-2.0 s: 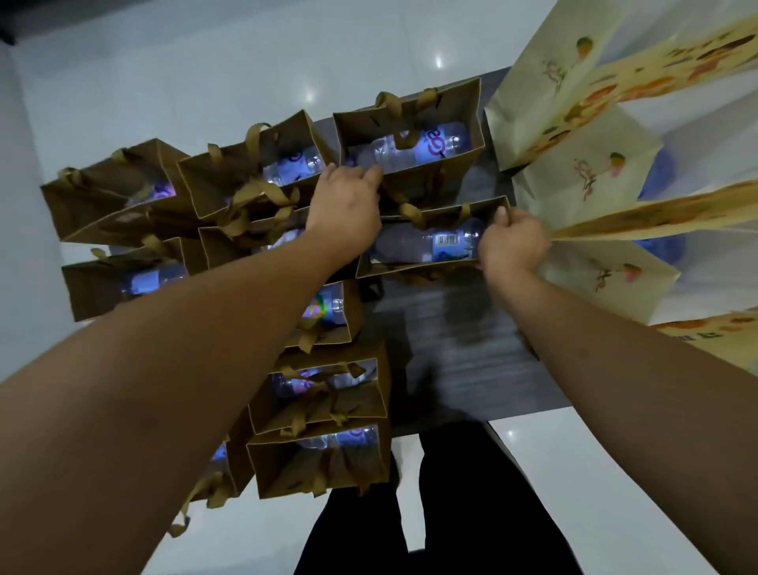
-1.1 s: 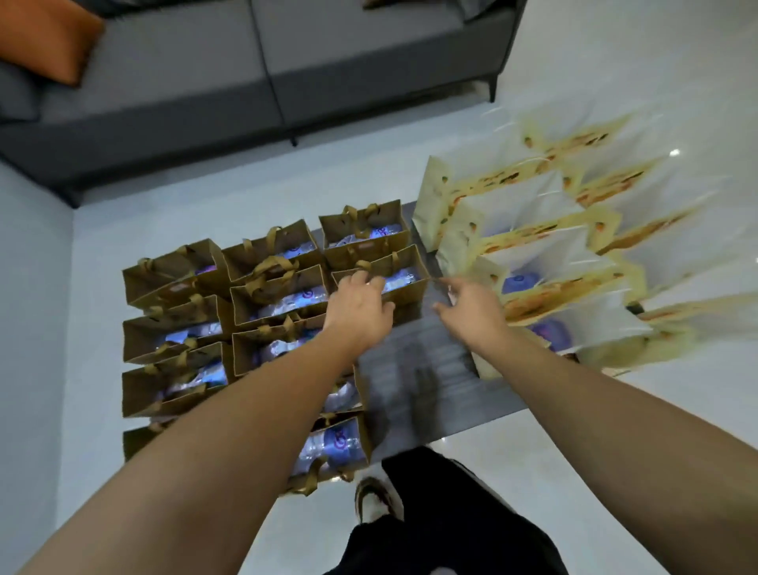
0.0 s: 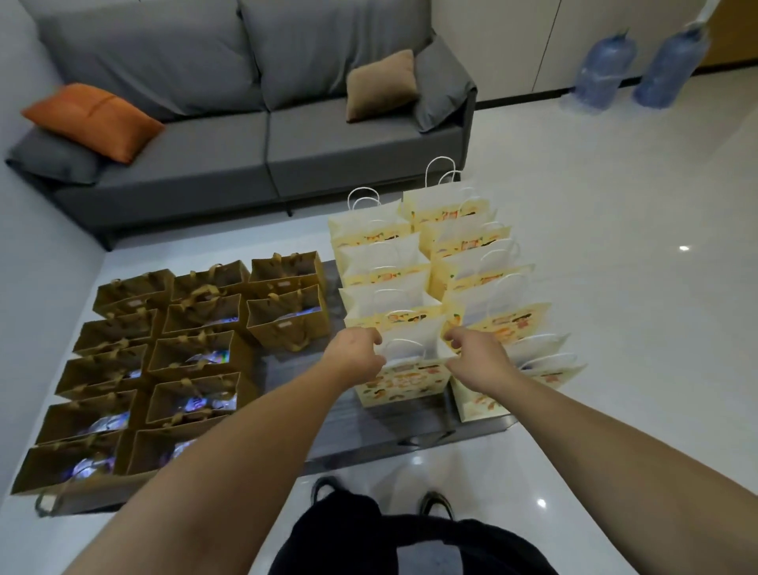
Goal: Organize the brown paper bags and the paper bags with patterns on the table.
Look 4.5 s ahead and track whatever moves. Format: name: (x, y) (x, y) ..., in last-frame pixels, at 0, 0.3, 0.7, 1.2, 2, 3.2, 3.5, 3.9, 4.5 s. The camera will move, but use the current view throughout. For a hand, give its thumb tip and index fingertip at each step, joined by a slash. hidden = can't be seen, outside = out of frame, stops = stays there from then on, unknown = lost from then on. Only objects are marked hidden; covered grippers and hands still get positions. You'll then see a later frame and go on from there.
left hand: (382, 355)/(378, 336) (382, 364)/(382, 355) (382, 350)/(385, 353) (382, 342)/(383, 349) (359, 312)/(363, 300) (362, 269)/(363, 264) (367, 263)/(365, 269) (367, 265)/(369, 269) (368, 252)/(368, 258)
right hand: (449, 362)/(446, 333) (434, 365)/(424, 348) (423, 353)/(421, 360) (422, 348)/(423, 357) (422, 313)/(416, 301) (384, 290)/(392, 285) (401, 259)/(398, 252) (400, 256)/(402, 264) (395, 256)/(401, 259)

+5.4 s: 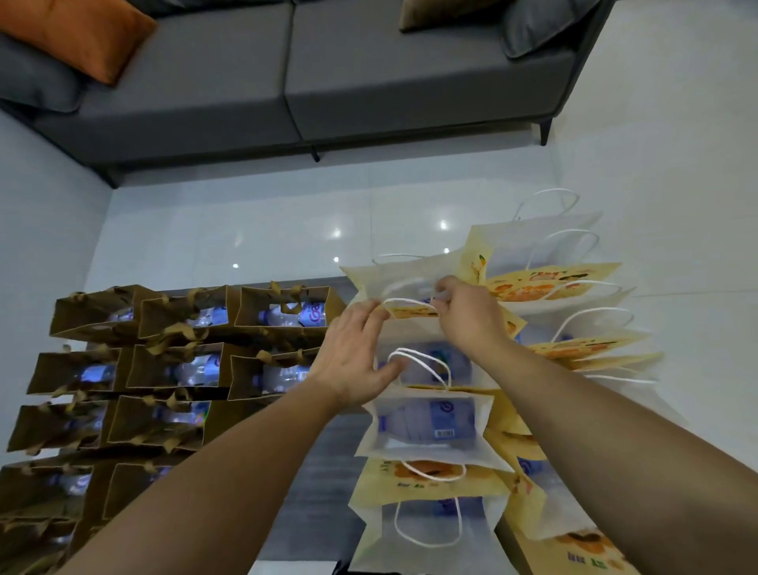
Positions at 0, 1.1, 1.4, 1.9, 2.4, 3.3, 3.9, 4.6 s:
yellow patterned paper bag: (539, 261) (539, 261) (539, 261) (539, 261) (536, 261) (529, 264) (644, 215) outside
yellow patterned paper bag: (426, 362) (430, 355) (451, 361) stops
left hand: (404, 356)/(389, 310) (405, 353)/(399, 331) (439, 337)/(428, 307) (533, 354)/(513, 327) (513, 269)/(491, 262) (518, 288)/(504, 262) (581, 204)/(572, 169) outside/(147, 321)
right hand: (438, 296)/(436, 288) (427, 285)/(431, 294) (451, 289)/(443, 282) (649, 273)/(639, 267) (558, 266)/(556, 266) (559, 242)/(575, 191) (680, 51)/(672, 71) unknown

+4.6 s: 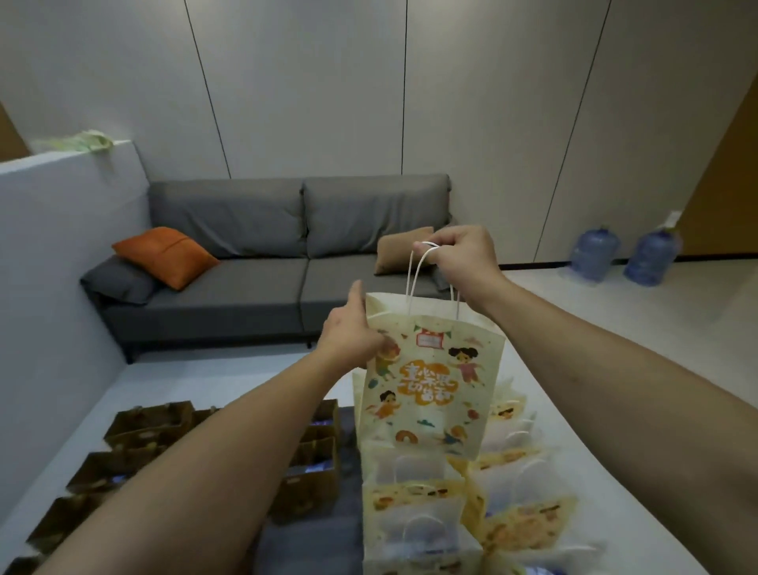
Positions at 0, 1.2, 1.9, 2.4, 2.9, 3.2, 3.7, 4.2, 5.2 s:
yellow patterned paper bag: (429, 377) (285, 482) (290, 504) (292, 511) (281, 495) stops
yellow patterned paper bag: (413, 554) (413, 554) (413, 554) (413, 554) (413, 554) (413, 554) (416, 552) (417, 550) (375, 568)
left hand: (393, 344)/(369, 285) (230, 462)/(236, 441) (250, 477)/(257, 457) (250, 485)/(259, 458) (311, 467)/(311, 438) (402, 518)/(403, 496) (393, 539)/(393, 539) (388, 525)/(386, 532) (334, 563)/(333, 551)
right hand: (415, 244)/(416, 249) (233, 389)/(240, 398) (258, 436)/(263, 442) (262, 456)/(266, 446) (330, 464)/(334, 444) (439, 490)/(432, 464) (440, 550)/(439, 559) (436, 536)/(442, 545) (342, 509)/(350, 510)

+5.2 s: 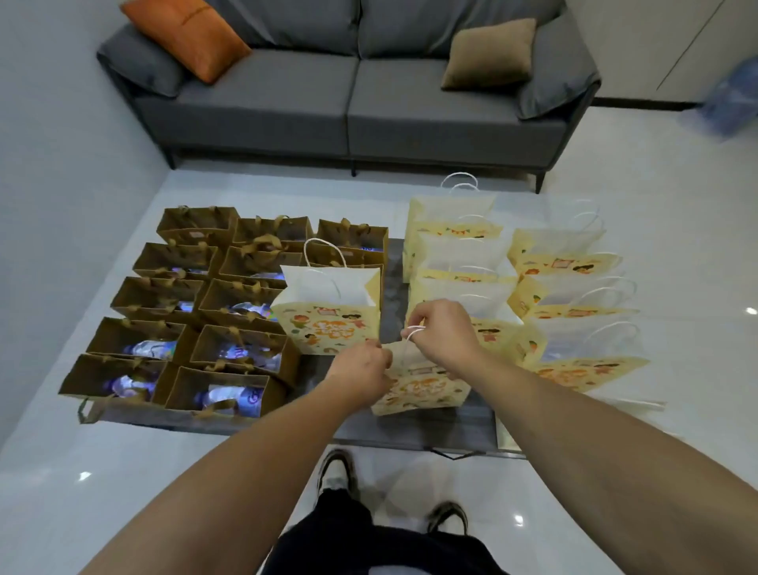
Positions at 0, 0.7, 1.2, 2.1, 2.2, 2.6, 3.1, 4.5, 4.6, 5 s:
yellow patterned paper bag: (420, 379) (326, 358) (335, 363) stops
yellow patterned paper bag: (592, 415) (592, 415) (592, 415) (618, 433) (619, 430) (600, 423) (596, 415) (562, 449) (538, 453) (457, 452)
left hand: (386, 370)/(384, 360) (296, 332)/(295, 325) (418, 288)/(421, 288) (593, 411)/(587, 418) (591, 400)/(586, 409) (583, 388)/(581, 397) (568, 391)/(571, 397) (503, 424)/(499, 419) (479, 430)/(474, 427) (409, 412)/(411, 410)
right hand: (400, 329)/(408, 331) (311, 312)/(306, 304) (409, 338)/(414, 325) (664, 393)/(646, 420) (675, 391)/(650, 421) (647, 414)/(626, 411) (640, 405)/(622, 392) (550, 409)/(566, 413) (521, 408)/(544, 411) (455, 402)/(477, 404)

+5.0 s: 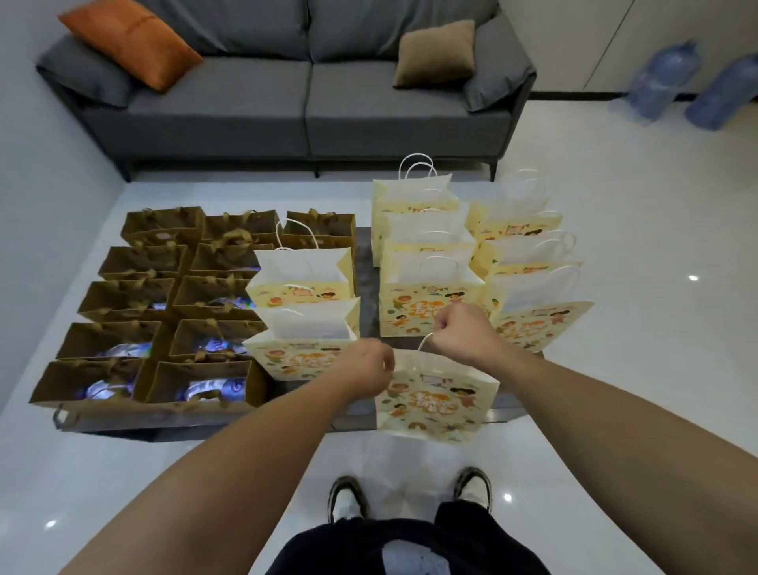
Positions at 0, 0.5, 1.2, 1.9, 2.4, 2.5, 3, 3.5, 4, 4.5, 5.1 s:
yellow patterned paper bag: (303, 341) (301, 341) (320, 352) (316, 361) stops
yellow patterned paper bag: (435, 395) (432, 349) (425, 350) (438, 353) (496, 189) (501, 141) (455, 51) (484, 36) (499, 110) (484, 164) (466, 173)
yellow patterned paper bag: (412, 197) (412, 197) (412, 197) (412, 197) (412, 197) (412, 197) (412, 197) (412, 197) (425, 204) (415, 185) (399, 148)
left hand: (388, 367)/(391, 366) (357, 311)/(357, 297) (321, 317)/(310, 326) (366, 271)/(354, 268) (403, 103)/(397, 130) (400, 62)/(397, 86) outside (423, 130)/(413, 119) (428, 176)/(424, 173) (415, 130)/(416, 137) (396, 78)/(399, 81)
right hand: (428, 348)/(447, 344) (433, 320)/(439, 318) (419, 314)/(421, 316) (444, 306)/(449, 305) (460, 78)/(470, 67) (466, 15)/(478, 2) outside outside (503, 57)/(504, 58) (492, 131)/(490, 132) (461, 145)/(461, 146)

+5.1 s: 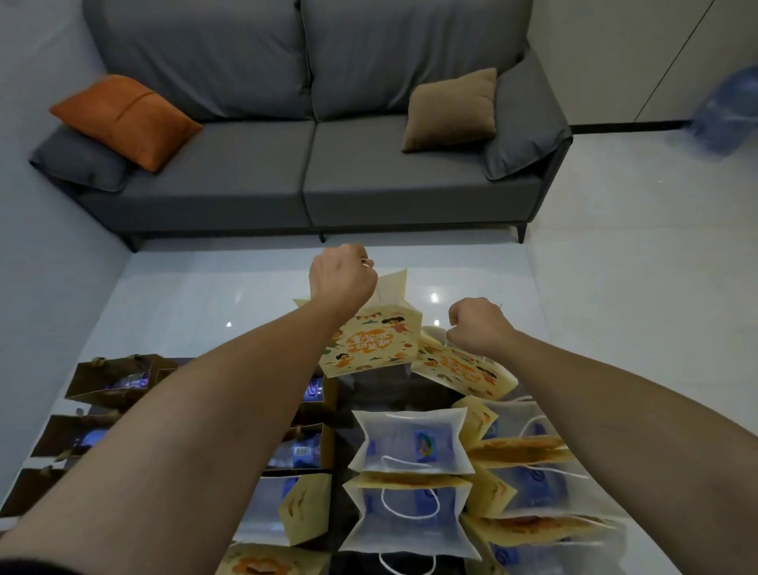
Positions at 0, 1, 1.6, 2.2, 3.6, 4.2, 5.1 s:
yellow patterned paper bag: (462, 365) (431, 380) (401, 384) stops
yellow patterned paper bag: (370, 330) (385, 304) (376, 325) (363, 322) outside outside outside
left hand: (357, 261)/(364, 256) (368, 242)/(380, 236) (374, 252)/(384, 244) (381, 150)/(387, 148) outside outside outside/(549, 573)
right hand: (453, 332)/(453, 333) (442, 345)/(435, 343) (410, 319)/(419, 315) (453, 260)/(453, 270) outside outside (586, 553)/(581, 547)

